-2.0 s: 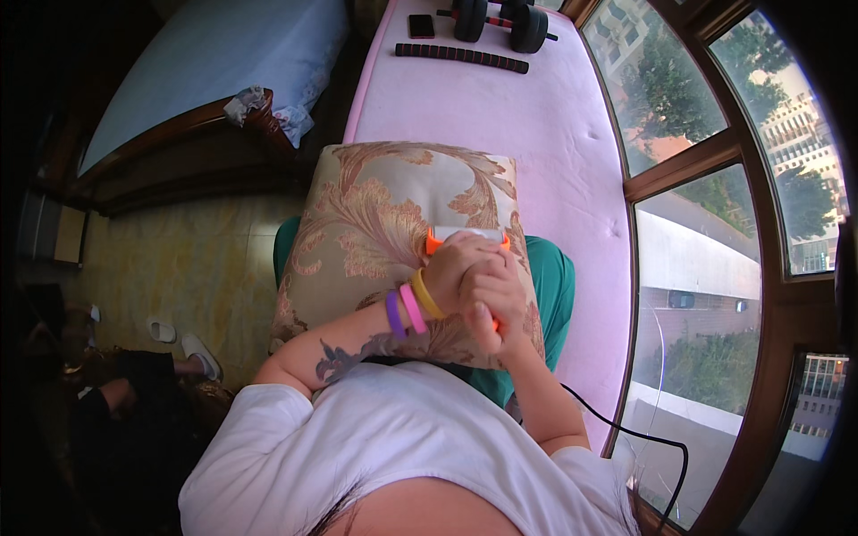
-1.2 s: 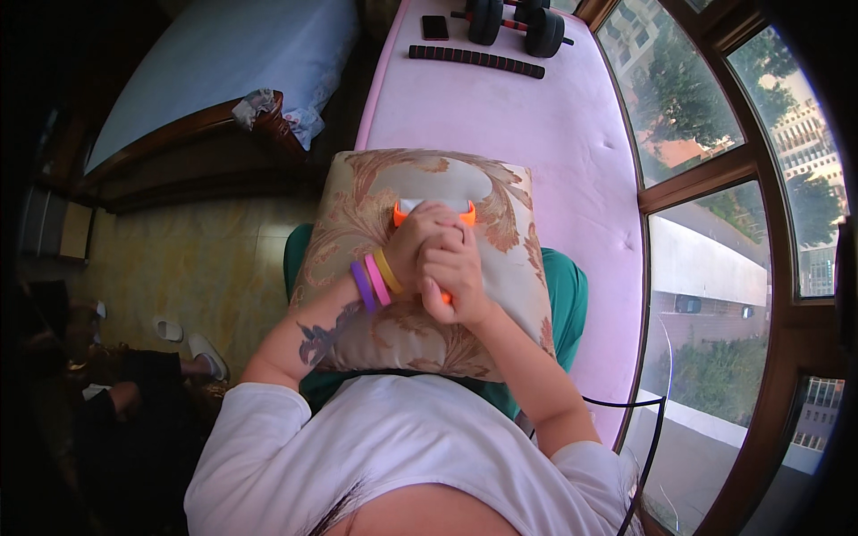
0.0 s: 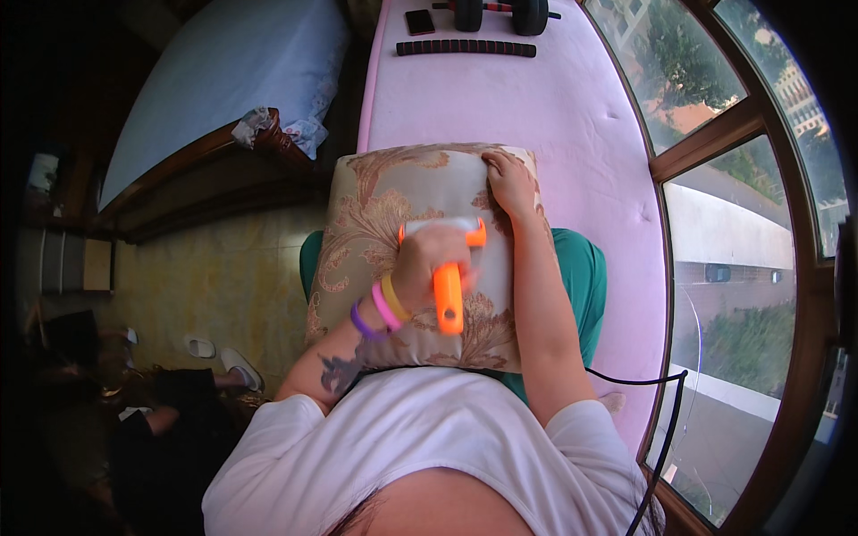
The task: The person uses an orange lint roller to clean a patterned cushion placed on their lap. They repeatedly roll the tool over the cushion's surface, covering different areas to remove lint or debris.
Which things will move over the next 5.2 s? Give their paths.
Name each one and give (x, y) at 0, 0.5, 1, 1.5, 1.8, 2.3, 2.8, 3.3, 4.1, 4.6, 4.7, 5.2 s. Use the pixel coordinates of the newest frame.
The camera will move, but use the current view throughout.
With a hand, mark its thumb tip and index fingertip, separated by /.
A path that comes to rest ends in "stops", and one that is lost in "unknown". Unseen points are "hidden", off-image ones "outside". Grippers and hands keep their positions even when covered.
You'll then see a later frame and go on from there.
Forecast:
orange lint roller: (445, 257) (418, 329) (444, 305) (493, 240) (500, 179) (491, 269) (437, 351) (413, 318) (389, 144) (395, 240) (399, 299) (448, 211)
left hand: (469, 269)/(454, 271) (454, 369)/(442, 352) (475, 385)/(454, 372) (511, 286)/(504, 284) (528, 190)/(514, 189) (511, 283)/(500, 287) (453, 428)/(428, 403) (445, 392)/(426, 383) (420, 144)/(410, 142) (401, 286)/(394, 285) (398, 360)/(387, 362) (451, 246)/(446, 249)
right hand: (495, 165)/(489, 155) (492, 166)/(485, 158) (519, 155)/(511, 147) (547, 166)/(544, 155) (534, 162)/(529, 153) (528, 164)/(520, 155) stops

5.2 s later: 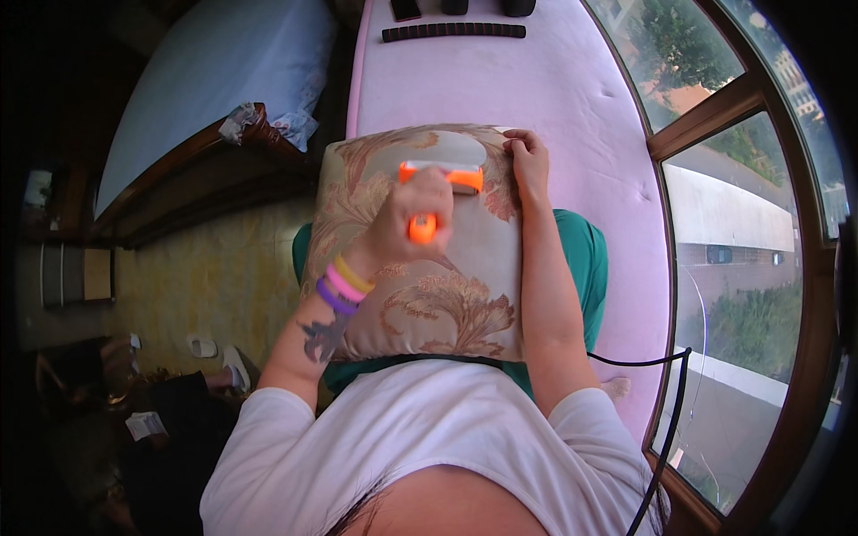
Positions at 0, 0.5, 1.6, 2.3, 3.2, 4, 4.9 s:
orange lint roller: (436, 190) (455, 111) (417, 339) (435, 196) (474, 277) (476, 344) (419, 178)
left hand: (441, 227)/(435, 230) (479, 115)/(470, 115) (423, 464)/(416, 423) (458, 233)/(447, 224) (494, 365)/(474, 339) (499, 403)/(481, 382) (428, 184)/(416, 186)

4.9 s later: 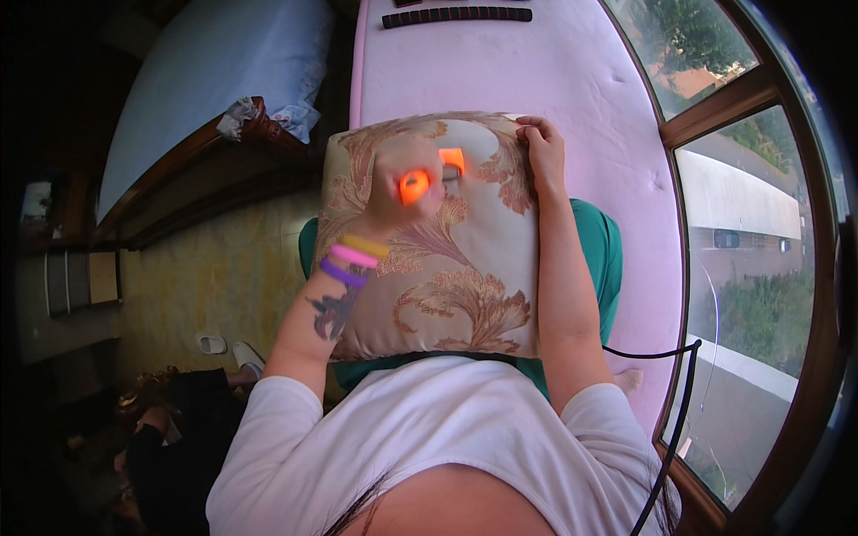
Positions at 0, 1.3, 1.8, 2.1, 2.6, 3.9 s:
orange lint roller: (429, 173) (481, 282) (477, 128) (493, 158) (464, 383) (509, 336)
left hand: (439, 178)/(426, 181) (498, 377)/(477, 353) (522, 146)/(509, 138) (540, 197)/(522, 187) (466, 450)/(454, 419) (529, 382)/(504, 369)

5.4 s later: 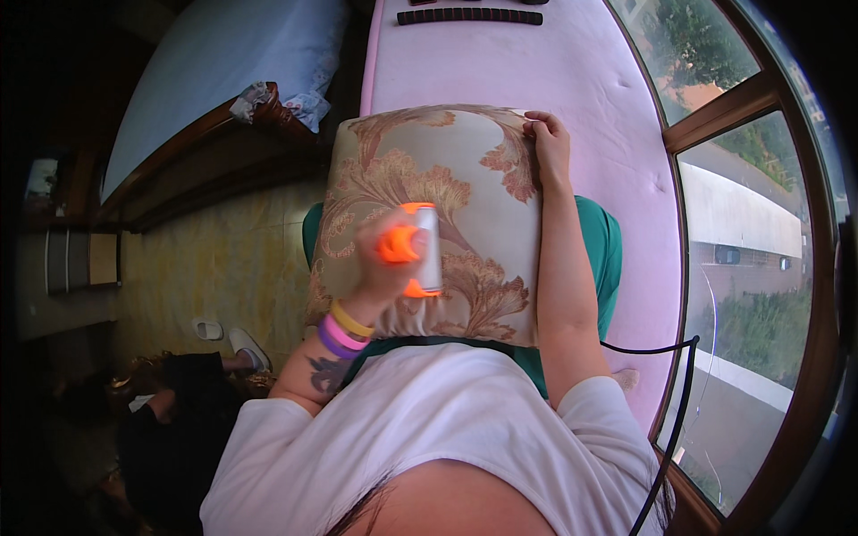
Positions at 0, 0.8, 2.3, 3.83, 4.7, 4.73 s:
orange lint roller: (413, 249) (374, 231) (450, 301) (530, 222) (355, 218) (349, 219)
left hand: (421, 231)/(409, 239) (363, 205)/(357, 220) (464, 339)/(445, 331) (544, 192)/(534, 195) (327, 183)/(326, 205) (320, 185)/(319, 207)

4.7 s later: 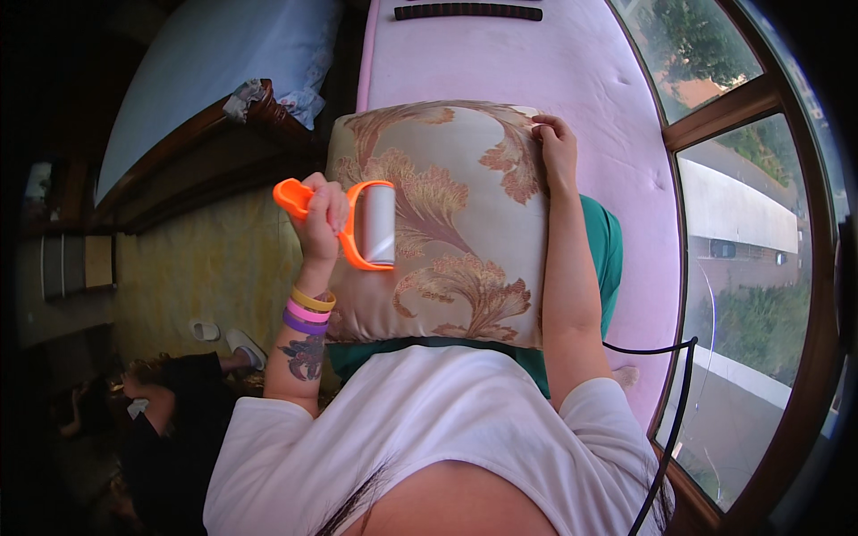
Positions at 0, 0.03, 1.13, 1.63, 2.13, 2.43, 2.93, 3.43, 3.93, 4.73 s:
orange lint roller: (354, 221) (348, 222) (530, 319) (400, 307) (346, 308) (295, 308) (387, 250) (507, 246) (317, 243) (467, 210)
left hand: (325, 185)/(324, 208) (318, 187)/(317, 210) (531, 346)/(518, 340) (394, 319)/(386, 323) (330, 316)/(328, 323) (292, 297)/(286, 308) (377, 229)/(372, 243) (512, 212)/(503, 224) (276, 214)/(282, 238) (460, 170)/(453, 185)
right hand: (545, 128)/(535, 121) (545, 128)/(535, 121) (544, 130)/(534, 122) (522, 125)/(514, 119) (486, 137)/(477, 130) (489, 135)/(479, 131) (561, 133)/(558, 121) (558, 142)/(550, 134) (542, 139)/(532, 131) (543, 137)/(533, 131)

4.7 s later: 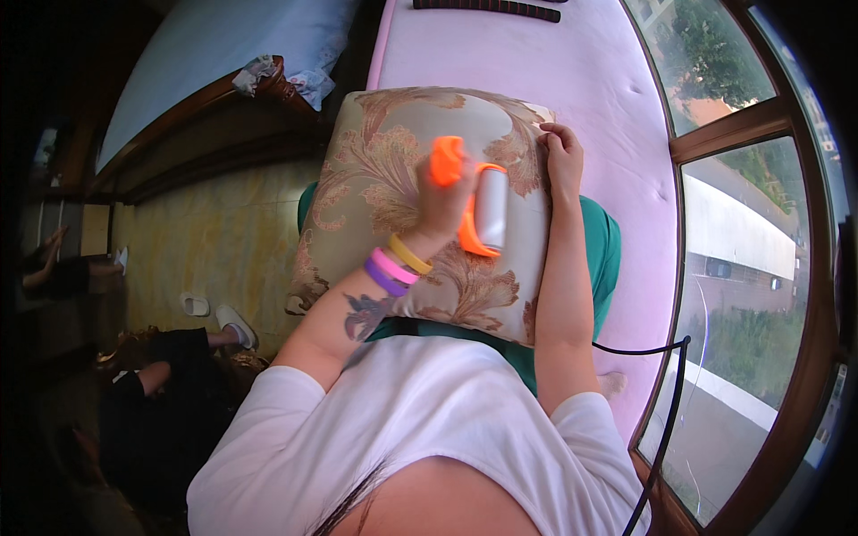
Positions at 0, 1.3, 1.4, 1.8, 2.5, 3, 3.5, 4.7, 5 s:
orange lint roller: (472, 198) (347, 174) (325, 175) (272, 210) (413, 149) (536, 181) (423, 161) (356, 140) (378, 126)
beige floral patterned cushion: (432, 212) (447, 213) (444, 214) (437, 213) (458, 234) (436, 231) (444, 231) (440, 228) (436, 228)
left hand: (468, 158)/(460, 172) (322, 128)/(316, 151) (300, 132)/(296, 154) (255, 158)/(252, 179) (422, 88)/(410, 108) (546, 131)/(537, 146) (418, 106)/(413, 122) (378, 99)/(372, 98) (413, 85)/(401, 90)
right hand: (552, 135)/(542, 128) (416, 303)/(394, 272) (416, 295)/(400, 268) (417, 295)/(415, 286) (578, 127)/(578, 130) (582, 158)/(585, 154) (573, 136)/(573, 127) stops

